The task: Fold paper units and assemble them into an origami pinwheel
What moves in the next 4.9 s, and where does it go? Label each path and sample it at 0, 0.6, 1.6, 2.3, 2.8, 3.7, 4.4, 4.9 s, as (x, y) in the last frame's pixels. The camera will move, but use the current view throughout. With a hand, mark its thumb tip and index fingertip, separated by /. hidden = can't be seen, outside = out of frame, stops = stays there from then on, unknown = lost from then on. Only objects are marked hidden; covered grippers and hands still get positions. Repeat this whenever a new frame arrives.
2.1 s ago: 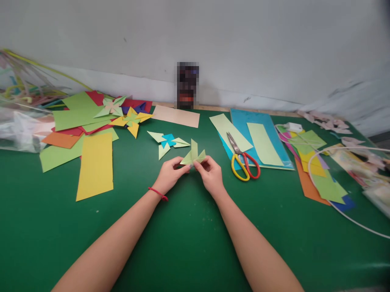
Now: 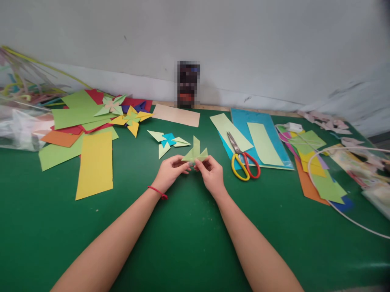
light green folded paper unit: (196, 152) (192, 153) (193, 157) (197, 155) (196, 155) (194, 164) (192, 165) (193, 170)
left hand: (192, 162)/(191, 162) (192, 164)/(189, 165) (194, 167)/(191, 169) (191, 161)/(193, 170) (191, 161)/(192, 170) (190, 159)/(188, 162) (191, 163)/(189, 168) (192, 163)/(193, 169)
right hand: (196, 162)/(198, 165) (193, 163)/(194, 166) (194, 164)/(196, 169) (197, 161)/(200, 166) (201, 159)/(201, 168) (200, 166)/(195, 165) (197, 172)/(190, 167) (195, 177)/(191, 177)

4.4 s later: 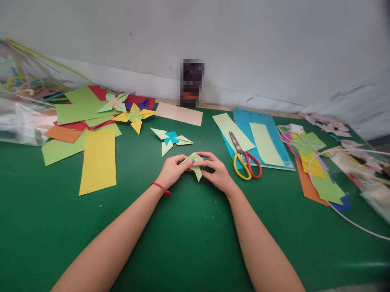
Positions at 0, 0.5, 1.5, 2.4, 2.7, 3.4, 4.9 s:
left hand: (194, 161)/(192, 166) (196, 161)/(195, 167) (194, 160)/(192, 165) (195, 159)/(195, 161) (196, 162)/(196, 162) (191, 155)/(195, 159) (194, 160)/(195, 157)
right hand: (200, 169)/(194, 165) (198, 175)/(194, 175) (197, 172)/(196, 170) (197, 161)/(200, 163) (199, 160)/(203, 162) (203, 157)/(207, 160) (200, 158)/(206, 159)

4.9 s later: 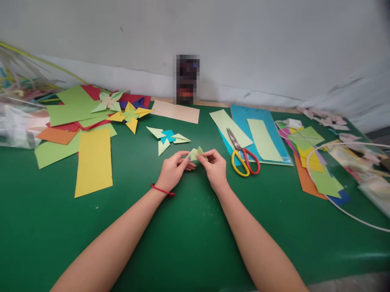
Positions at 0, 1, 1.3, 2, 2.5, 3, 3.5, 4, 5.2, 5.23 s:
left hand: (191, 158)/(192, 155) (190, 159)/(190, 152) (192, 159)/(195, 155) (193, 160)/(192, 163) (194, 162)/(193, 164) (195, 162)/(194, 165) (197, 165)/(195, 169) (194, 161)/(188, 169) (194, 164)/(187, 172) (194, 164)/(186, 172)
right hand: (197, 156)/(203, 157) (201, 154)/(206, 156) (201, 154)/(206, 156) (193, 161)/(201, 149) (191, 161)/(201, 166) (195, 158)/(200, 166) (195, 160)/(198, 165) (199, 155)/(202, 162) (196, 160)/(198, 170) (196, 160)/(198, 170)

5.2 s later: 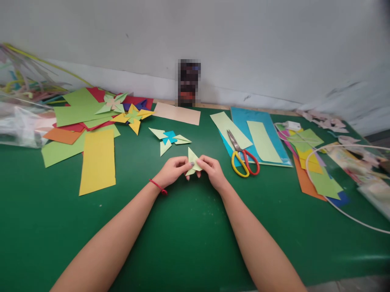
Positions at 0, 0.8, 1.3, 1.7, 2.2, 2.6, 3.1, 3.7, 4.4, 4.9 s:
light green folded paper unit: (194, 161) (204, 151) (206, 149) (206, 149) (205, 149) (206, 148) (197, 154) (202, 150) (209, 146) (200, 151)
light green and blue origami pinwheel: (169, 138) (169, 138) (173, 139) (185, 142) (194, 167) (194, 168) (187, 160) (190, 154) stops
left hand: (195, 164)/(187, 172) (171, 147)/(170, 151) (171, 150)/(173, 141) (178, 150)/(179, 145) (186, 156)/(184, 140) (193, 170)/(188, 162) (187, 157)/(182, 153) (192, 157)/(193, 156) (188, 155)/(190, 157) (190, 157)/(190, 155)
right hand: (197, 160)/(198, 170) (206, 153)/(206, 154) (208, 151)/(208, 153) (208, 151)/(209, 150) (207, 152)/(208, 152) (209, 151)/(210, 152) (197, 158)/(196, 156) (203, 153)/(203, 150) (211, 149)/(208, 150) (202, 155)/(200, 154)

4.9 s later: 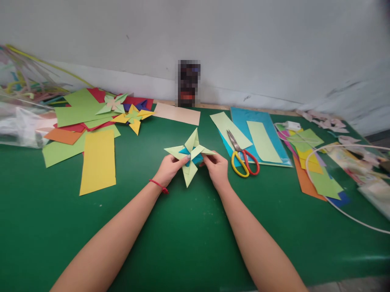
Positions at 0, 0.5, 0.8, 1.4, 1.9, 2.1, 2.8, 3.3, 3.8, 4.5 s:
light green folded paper unit: (200, 151) (197, 152) (199, 153) (206, 154) (204, 151) (204, 152) (207, 155) (206, 156) stops
light green and blue origami pinwheel: (190, 156) (185, 156) (186, 156) (186, 156) (182, 153) (183, 153) (186, 154) stops
left hand: (190, 157)/(190, 155) (191, 157)/(190, 153) (191, 159)/(190, 155) (187, 152)/(189, 157) (183, 150)/(184, 157) (183, 150)/(184, 159) (186, 152)/(190, 157) stops
right hand: (202, 155)/(200, 154) (199, 157)/(198, 157) (206, 155)/(198, 156) (203, 154)/(203, 152) (205, 154)/(210, 154) (204, 154)/(208, 150) (201, 156)/(204, 155) (201, 157)/(203, 157) (201, 157)/(202, 158) (198, 158)/(198, 159)

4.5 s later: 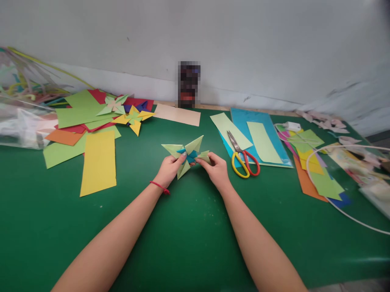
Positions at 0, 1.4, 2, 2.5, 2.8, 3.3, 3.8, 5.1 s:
right hand: (199, 159)/(198, 160) (200, 158)/(198, 164) (198, 158)/(198, 167) (197, 159)/(198, 167) (197, 159)/(199, 169) stops

